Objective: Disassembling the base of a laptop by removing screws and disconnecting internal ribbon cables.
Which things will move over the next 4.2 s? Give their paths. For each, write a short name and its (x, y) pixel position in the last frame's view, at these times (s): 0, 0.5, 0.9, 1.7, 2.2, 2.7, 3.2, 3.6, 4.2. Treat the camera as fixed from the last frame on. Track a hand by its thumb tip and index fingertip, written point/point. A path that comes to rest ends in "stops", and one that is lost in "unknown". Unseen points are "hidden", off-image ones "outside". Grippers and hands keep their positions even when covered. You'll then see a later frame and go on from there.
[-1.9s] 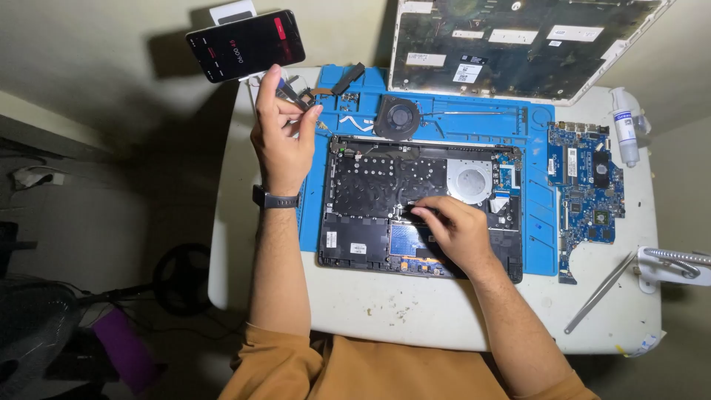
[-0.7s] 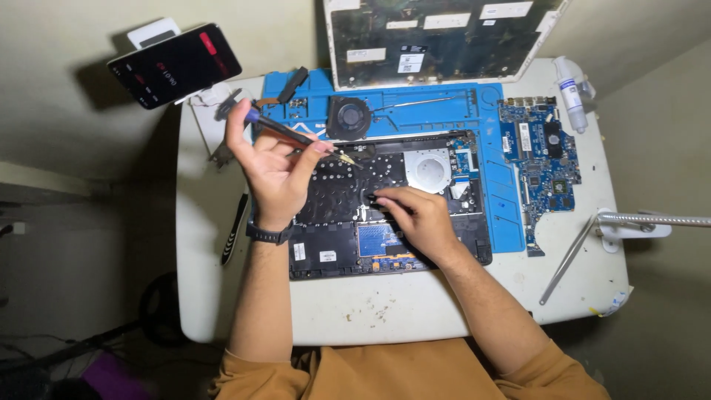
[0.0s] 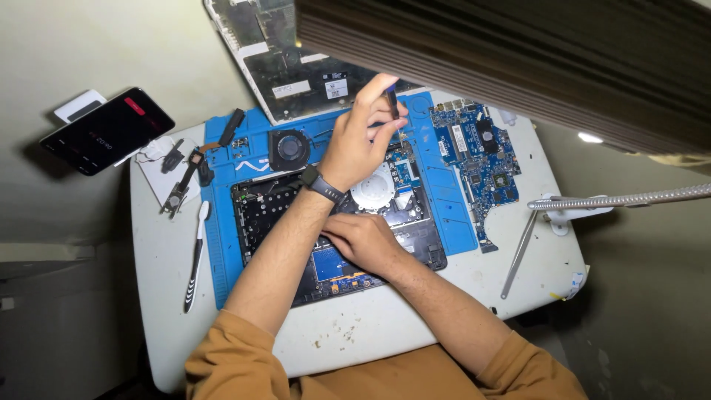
precision screwdriver with black and blue handle: (394, 113) (406, 118) (411, 114) (413, 114) stops
left hand: (398, 123)/(389, 74) (402, 121)/(400, 101) (409, 120)/(412, 83) (420, 120)/(418, 78) (420, 120)/(428, 74) (418, 122)/(422, 71) (421, 123)/(434, 74) stops
right hand: (327, 231)/(316, 226) (329, 230)/(323, 231) (329, 231)/(330, 236) (339, 235)/(346, 239) (345, 233)/(352, 239) stops

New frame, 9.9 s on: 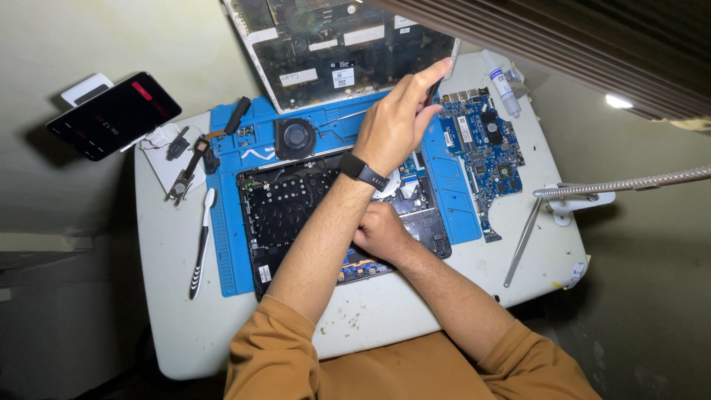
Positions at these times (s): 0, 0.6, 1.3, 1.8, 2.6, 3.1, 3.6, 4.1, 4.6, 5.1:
precision screwdriver with black and blue handle: (430, 98) (424, 104) (356, 97) (377, 108) (331, 116) (288, 154) (310, 120) (400, 99) (403, 98) (412, 94)
left hand: (436, 109)/(445, 63) (437, 108)/(437, 61) (368, 89)/(322, 48) (385, 109)/(357, 70) (337, 110)/(275, 71) (297, 153)/(233, 117) (320, 115)/(254, 75) (404, 98)/(392, 54) (406, 98)/(399, 53) (412, 97)/(414, 51)
right hand: (353, 221)/(361, 229) (354, 221)/(359, 229) (333, 215)/(326, 205) (334, 214)/(334, 212) (345, 196)/(341, 184) (345, 191)/(346, 172) (344, 189)/(341, 181) (341, 205)/(341, 211) stops

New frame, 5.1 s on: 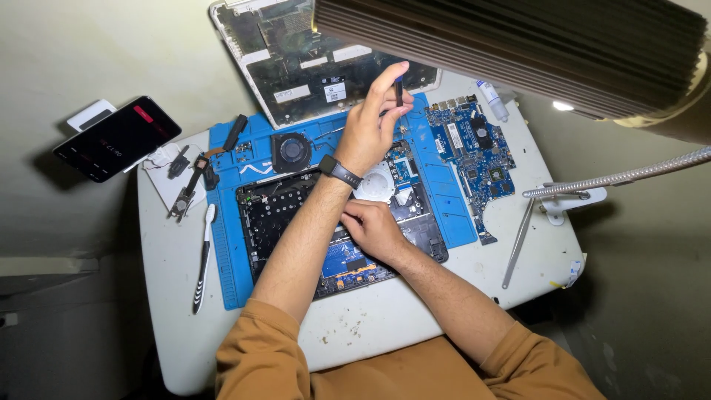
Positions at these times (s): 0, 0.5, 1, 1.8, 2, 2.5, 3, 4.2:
precision screwdriver with black and blue handle: (400, 104) (414, 101) (411, 98) (409, 100) stops
left hand: (401, 108)/(399, 65) (416, 107)/(430, 67) (409, 108)/(424, 60) (414, 108)/(418, 58) (419, 107)/(418, 54) (414, 102)/(415, 54) (413, 104)/(416, 55) (410, 108)/(413, 56)
right hand: (340, 214)/(343, 221) (351, 217)/(356, 225) (351, 218)/(355, 227) (353, 217)/(358, 227) stops

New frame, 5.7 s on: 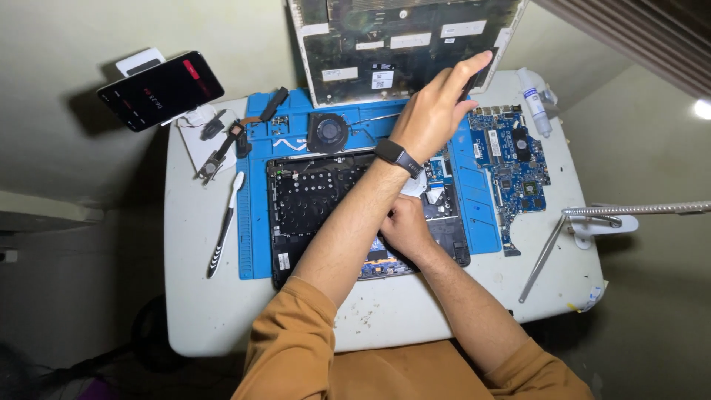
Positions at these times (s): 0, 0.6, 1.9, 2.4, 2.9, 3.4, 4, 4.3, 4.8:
precision screwdriver with black and blue handle: (464, 93) (466, 95) (469, 94) (469, 96) (474, 100) stops
left hand: (473, 107)/(487, 56) (471, 107)/(491, 51) (469, 106)/(492, 53) (472, 107)/(493, 58) (478, 108)/(501, 61) stops

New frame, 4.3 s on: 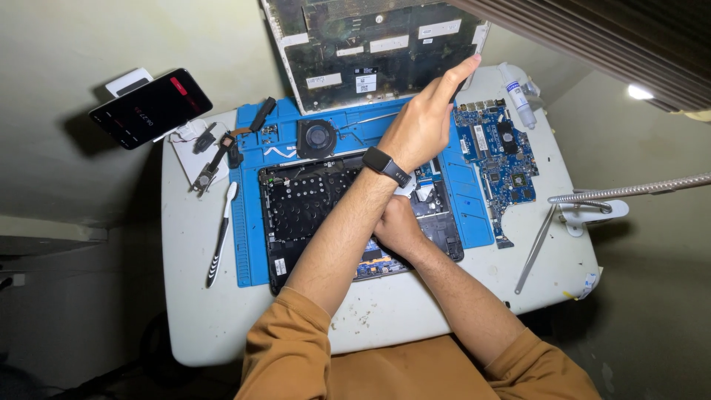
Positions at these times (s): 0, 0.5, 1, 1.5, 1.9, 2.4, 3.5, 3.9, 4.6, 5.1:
precision screwdriver with black and blue handle: (453, 98) (453, 100) (387, 108) (298, 174) (296, 180) (267, 186) (269, 187) (265, 189) (292, 275) (298, 281)
left hand: (441, 106)/(474, 55) (453, 106)/(474, 60) (394, 103)/(357, 59) (295, 170)/(229, 148) (293, 176)/(227, 161) (256, 178)/(200, 173) (263, 180)/(205, 173) (254, 179)/(194, 169) (338, 284)/(345, 269) (329, 279)/(337, 269)
right hand: (371, 210)/(377, 216) (370, 210)/(375, 215) (358, 199)/(354, 191) (355, 203)/(355, 187) (360, 198)/(358, 191) (455, 178)/(454, 170) (461, 190)/(463, 181) (463, 177)/(449, 169) (428, 249)/(447, 257) (416, 270)/(417, 258)

